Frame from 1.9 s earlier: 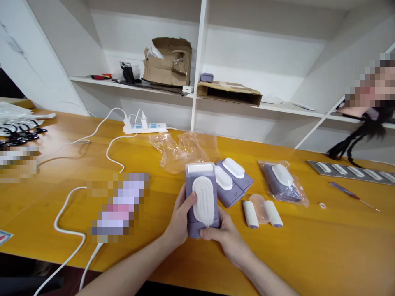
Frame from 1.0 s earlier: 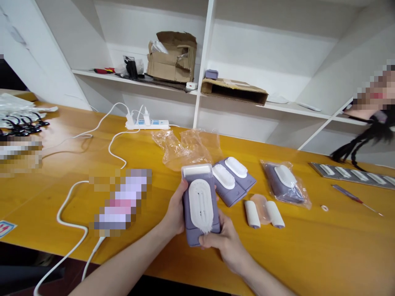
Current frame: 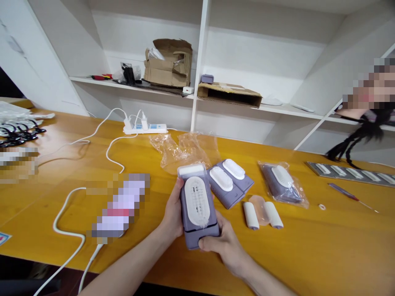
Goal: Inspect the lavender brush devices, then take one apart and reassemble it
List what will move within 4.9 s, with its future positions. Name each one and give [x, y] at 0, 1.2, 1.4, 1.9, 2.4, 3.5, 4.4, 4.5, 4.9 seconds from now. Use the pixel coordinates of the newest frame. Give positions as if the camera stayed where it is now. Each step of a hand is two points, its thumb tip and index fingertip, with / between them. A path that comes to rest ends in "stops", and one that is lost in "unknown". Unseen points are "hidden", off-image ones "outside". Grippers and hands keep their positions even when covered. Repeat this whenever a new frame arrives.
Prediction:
left hand: [182, 177]/[205, 184] [179, 175]/[198, 176] [179, 174]/[201, 182] [180, 174]/[201, 181] [177, 177]/[194, 182] [175, 176]/[187, 186] [182, 175]/[203, 180] stops
right hand: [201, 246]/[199, 222] [201, 239]/[204, 232] [198, 244]/[199, 237] [197, 244]/[197, 238] [194, 242]/[199, 231] [194, 247]/[201, 237] [196, 244]/[195, 235] stops

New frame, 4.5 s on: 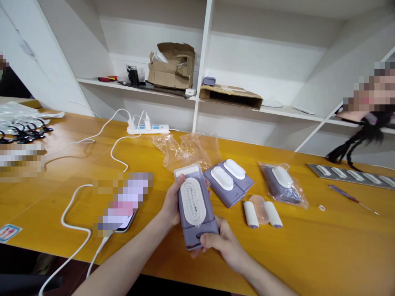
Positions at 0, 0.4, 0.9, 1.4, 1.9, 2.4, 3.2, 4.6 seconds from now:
lavender brush device with white bristles and roller: [196, 206] [194, 205] [194, 200] [194, 200] [192, 198] [194, 205] [193, 204] [203, 200]
left hand: [185, 173]/[204, 179] [182, 173]/[202, 178] [177, 171]/[197, 175] [174, 173]/[196, 175] [175, 171]/[197, 174] [182, 177]/[203, 180] [180, 174]/[203, 178] [183, 180]/[188, 173]
right hand: [199, 239]/[197, 230] [200, 237]/[198, 231] [201, 228]/[203, 222] [204, 228]/[205, 219] [202, 224]/[202, 218] [199, 239]/[199, 230] [201, 241]/[197, 225] [202, 229]/[217, 191]

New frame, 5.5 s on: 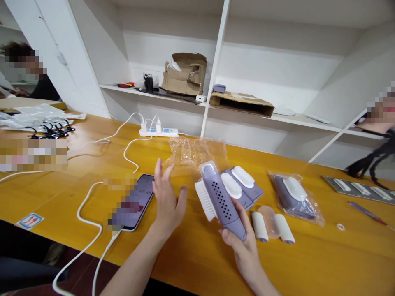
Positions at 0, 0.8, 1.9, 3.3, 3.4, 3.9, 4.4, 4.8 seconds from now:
lavender brush device with white bristles and roller: [221, 201] [202, 216] [207, 210] stops
left hand: [183, 185]/[175, 165] [189, 177]/[213, 186] [191, 184]/[217, 191] [190, 184]/[216, 189] [190, 184]/[216, 191] [188, 184]/[215, 191] [190, 184]/[217, 192] [192, 186]/[216, 194]
right hand: [225, 227]/[232, 200] [209, 251]/[198, 231] [202, 244]/[206, 239] [211, 259]/[209, 244] [210, 261]/[208, 245] [205, 259]/[200, 228] [201, 263]/[203, 249] [206, 251]/[206, 242]

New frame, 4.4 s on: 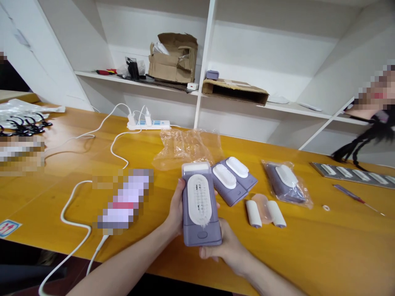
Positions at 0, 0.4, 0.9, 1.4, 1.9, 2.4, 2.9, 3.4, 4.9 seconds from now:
left hand: [183, 177]/[211, 183] [185, 179]/[210, 186] [184, 178]/[210, 186] [184, 181]/[211, 185] [184, 180]/[212, 186] [189, 179]/[210, 183] [188, 178]/[210, 182] [186, 179]/[211, 186] [186, 185]/[207, 187]
right hand: [197, 256]/[199, 241] [202, 243]/[201, 233] [202, 237]/[205, 229] [202, 241]/[208, 236] [203, 240]/[205, 232] [202, 240]/[205, 233] [199, 244]/[201, 233] [197, 253]/[199, 240] [197, 253]/[197, 239]

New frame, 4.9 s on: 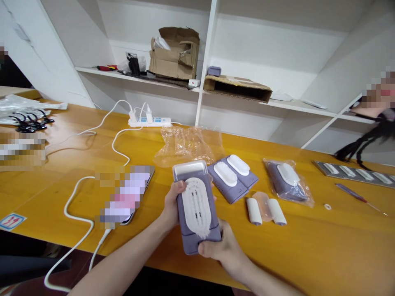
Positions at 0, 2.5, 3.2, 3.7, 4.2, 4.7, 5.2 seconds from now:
lavender brush device with white bristles and roller: [196, 207] [198, 195] [201, 201] [202, 201] [201, 203] [201, 203] [196, 200]
left hand: [187, 182]/[208, 184] [178, 172]/[210, 176] [181, 180]/[216, 189] [187, 176]/[214, 181] [186, 180]/[214, 185] [186, 180]/[211, 183] [177, 172]/[206, 175]
right hand: [197, 249]/[197, 235] [223, 248]/[230, 227] [197, 236]/[205, 232] [202, 236]/[210, 233] [200, 240]/[203, 231] [201, 241]/[204, 231] [201, 235]/[203, 227]

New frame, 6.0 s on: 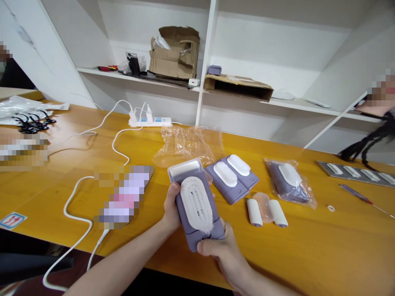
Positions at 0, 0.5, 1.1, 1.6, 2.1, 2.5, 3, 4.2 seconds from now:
lavender brush device with white bristles and roller: [196, 205] [198, 199] [193, 197] [196, 197] [195, 197] [194, 190] [203, 193] [203, 198]
left hand: [178, 181]/[204, 181] [178, 170]/[207, 173] [173, 176]/[196, 176] [186, 188]/[199, 185] [183, 180]/[197, 179] [181, 173]/[202, 170] [196, 173]/[206, 175] [192, 173]/[212, 175]
right hand: [198, 249]/[200, 231] [204, 234]/[209, 229] [194, 241]/[210, 195] [199, 227]/[213, 199] [194, 229]/[211, 201] [208, 221]/[215, 193] [208, 225]/[208, 208] [200, 234]/[203, 223]

